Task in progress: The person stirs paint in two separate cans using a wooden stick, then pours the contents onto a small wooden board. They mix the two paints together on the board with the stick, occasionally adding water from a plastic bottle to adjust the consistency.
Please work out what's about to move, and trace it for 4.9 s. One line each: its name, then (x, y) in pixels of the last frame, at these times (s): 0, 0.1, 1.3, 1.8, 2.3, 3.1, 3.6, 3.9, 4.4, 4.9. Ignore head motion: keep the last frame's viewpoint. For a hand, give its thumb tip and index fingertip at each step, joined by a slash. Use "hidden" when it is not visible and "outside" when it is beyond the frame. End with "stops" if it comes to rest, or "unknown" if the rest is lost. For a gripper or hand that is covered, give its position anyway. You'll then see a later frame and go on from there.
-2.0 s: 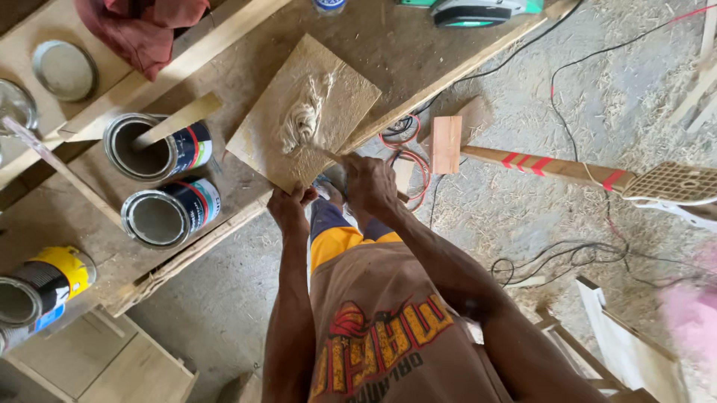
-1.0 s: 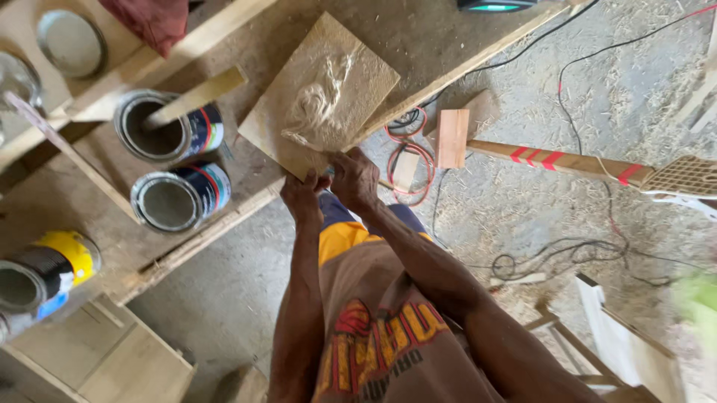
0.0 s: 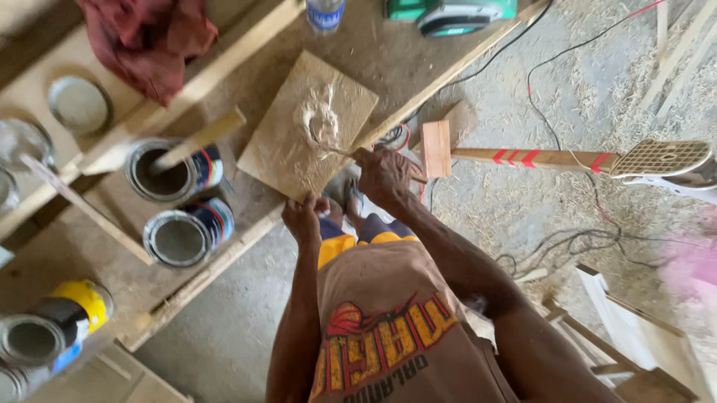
thin wooden mixing stick: (354, 157) (351, 128) (353, 138) (352, 140) (349, 143) (359, 137) (371, 94) (361, 141) (344, 151) (372, 137)
clear plastic water bottle with blue label: (325, 11) (325, 11) (326, 204) (315, 198) (313, 197) (247, 59) (254, 59) stops
left hand: (312, 190)/(313, 193) (312, 192)/(312, 196) (332, 168)/(313, 167) (328, 169)/(317, 169) (327, 174)/(305, 165) (268, 73)/(206, 50) (310, 199)/(312, 209) (318, 180)/(318, 175) (316, 173)/(315, 168) (318, 176)/(320, 174)
right hand: (354, 157)/(345, 149) (357, 143)/(348, 137) (359, 140)/(358, 140) (357, 142)/(355, 140) (359, 145)/(355, 144) (372, 139)/(365, 134) (382, 99)/(370, 95) (373, 149)/(363, 141) (356, 155)/(337, 144) (366, 132)/(351, 126)

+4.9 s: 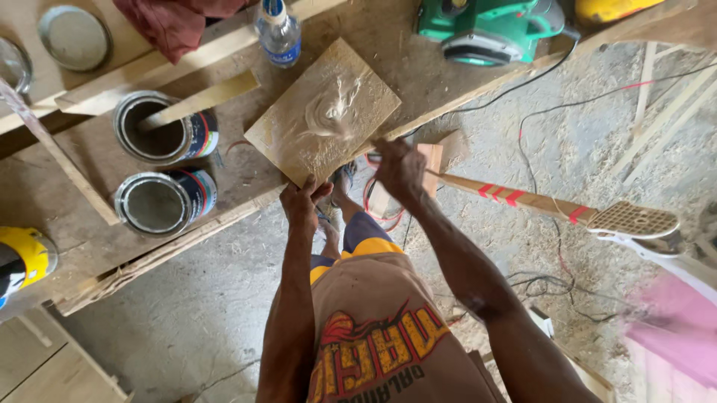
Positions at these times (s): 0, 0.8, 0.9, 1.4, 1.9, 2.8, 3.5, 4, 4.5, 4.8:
thin wooden mixing stick: (376, 144) (367, 130) (356, 123) (367, 150) (352, 165) (382, 121) (351, 156) (343, 165) (362, 144) (367, 140)
right hand: (372, 139)/(358, 130) (369, 138)/(354, 132) (366, 133)/(358, 132) (368, 150)/(363, 146) (368, 158)/(364, 153) (380, 125)/(370, 117) (359, 162)/(352, 155) (348, 170)/(344, 163) (368, 146)/(365, 141) (371, 143)/(376, 136)

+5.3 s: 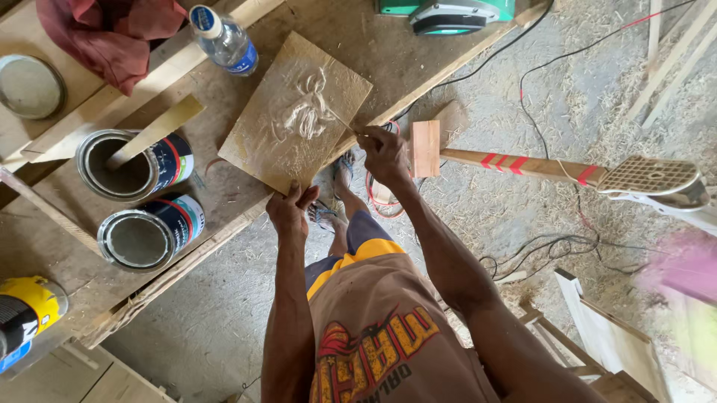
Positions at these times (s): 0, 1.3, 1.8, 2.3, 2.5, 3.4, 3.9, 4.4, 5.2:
thin wooden mixing stick: (352, 130) (360, 116) (359, 133) (357, 101) (313, 139) (361, 111) (346, 136) (364, 126) (351, 128)
right hand: (357, 134)/(357, 127) (364, 118)/(359, 110) (368, 143)/(360, 134) (352, 111)/(348, 113) (336, 132)/(317, 127) (353, 140)/(346, 132) (351, 141)/(337, 134) (365, 126)/(364, 124) (347, 139)/(332, 133)

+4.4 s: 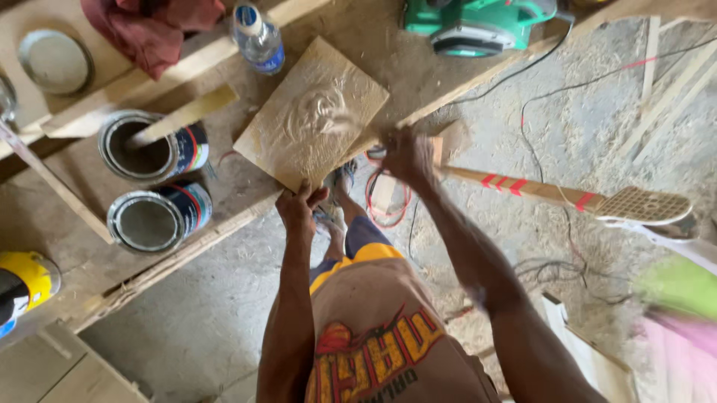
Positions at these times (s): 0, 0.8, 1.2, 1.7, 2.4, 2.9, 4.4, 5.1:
thin wooden mixing stick: (376, 135) (364, 136) (356, 129) (342, 140) (358, 138) (366, 114) (348, 166) (372, 119)
right hand: (377, 136)/(376, 134) (359, 147)/(345, 139) (347, 155)/(337, 148) (357, 138)/(356, 129) (362, 137)/(349, 132) (366, 132)/(356, 125) (356, 169)/(352, 166) (368, 128)/(357, 125)

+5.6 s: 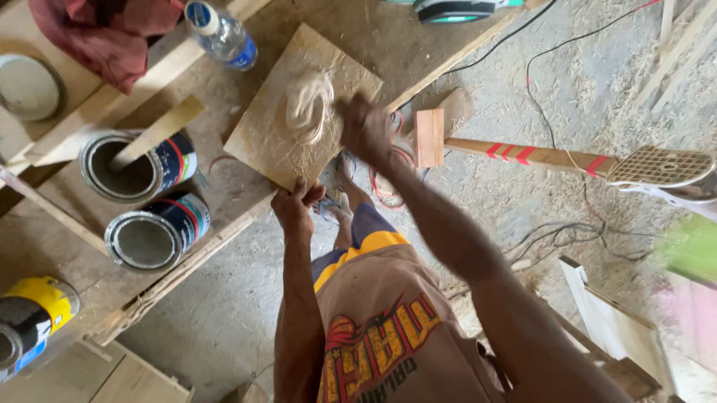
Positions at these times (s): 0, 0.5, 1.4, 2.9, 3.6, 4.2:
thin wooden mixing stick: (341, 107) (360, 124) (356, 101) (350, 126) (351, 129) (352, 123)
clear plastic water bottle with blue label: (223, 37) (223, 37) (223, 37) (217, 39) (297, 184) (291, 188)
left hand: (301, 177)/(305, 177) (299, 178)/(301, 176) (301, 177)/(305, 176) (253, 38)/(162, 17) (313, 181)/(301, 172) (309, 185)/(292, 173)
right hand: (351, 109)/(340, 111) (365, 123)/(357, 120) (354, 111)/(344, 108) (362, 138)/(355, 135) (357, 127)/(358, 130) (357, 120)/(360, 123)

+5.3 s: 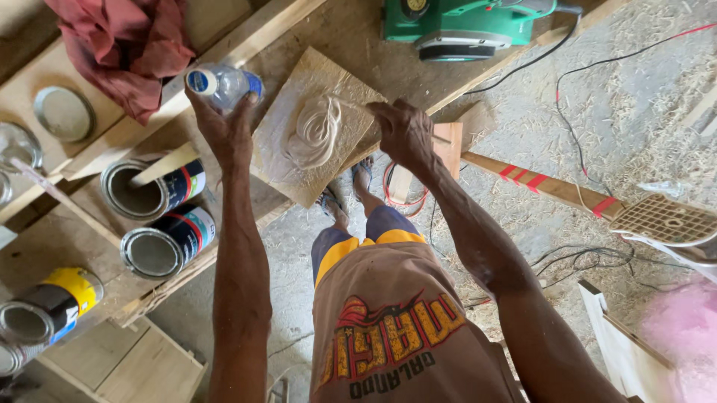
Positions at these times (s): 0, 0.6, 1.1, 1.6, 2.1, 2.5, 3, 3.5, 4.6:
thin wooden mixing stick: (370, 111) (360, 167) (346, 131) (358, 159) (358, 118) (350, 118) (369, 130) (343, 149) (365, 106)
left hand: (252, 92)/(191, 67) (319, 183)/(318, 175) (322, 178)/(321, 172) (321, 182)/(318, 174) (320, 183)/(320, 177) stops
right hand: (379, 114)/(371, 107) (364, 174)/(357, 166) (353, 132)/(342, 122) (366, 137)/(351, 124) (362, 132)/(354, 122) (367, 125)/(353, 119) (366, 135)/(347, 128) (351, 148)/(342, 141) (378, 127)/(367, 114)

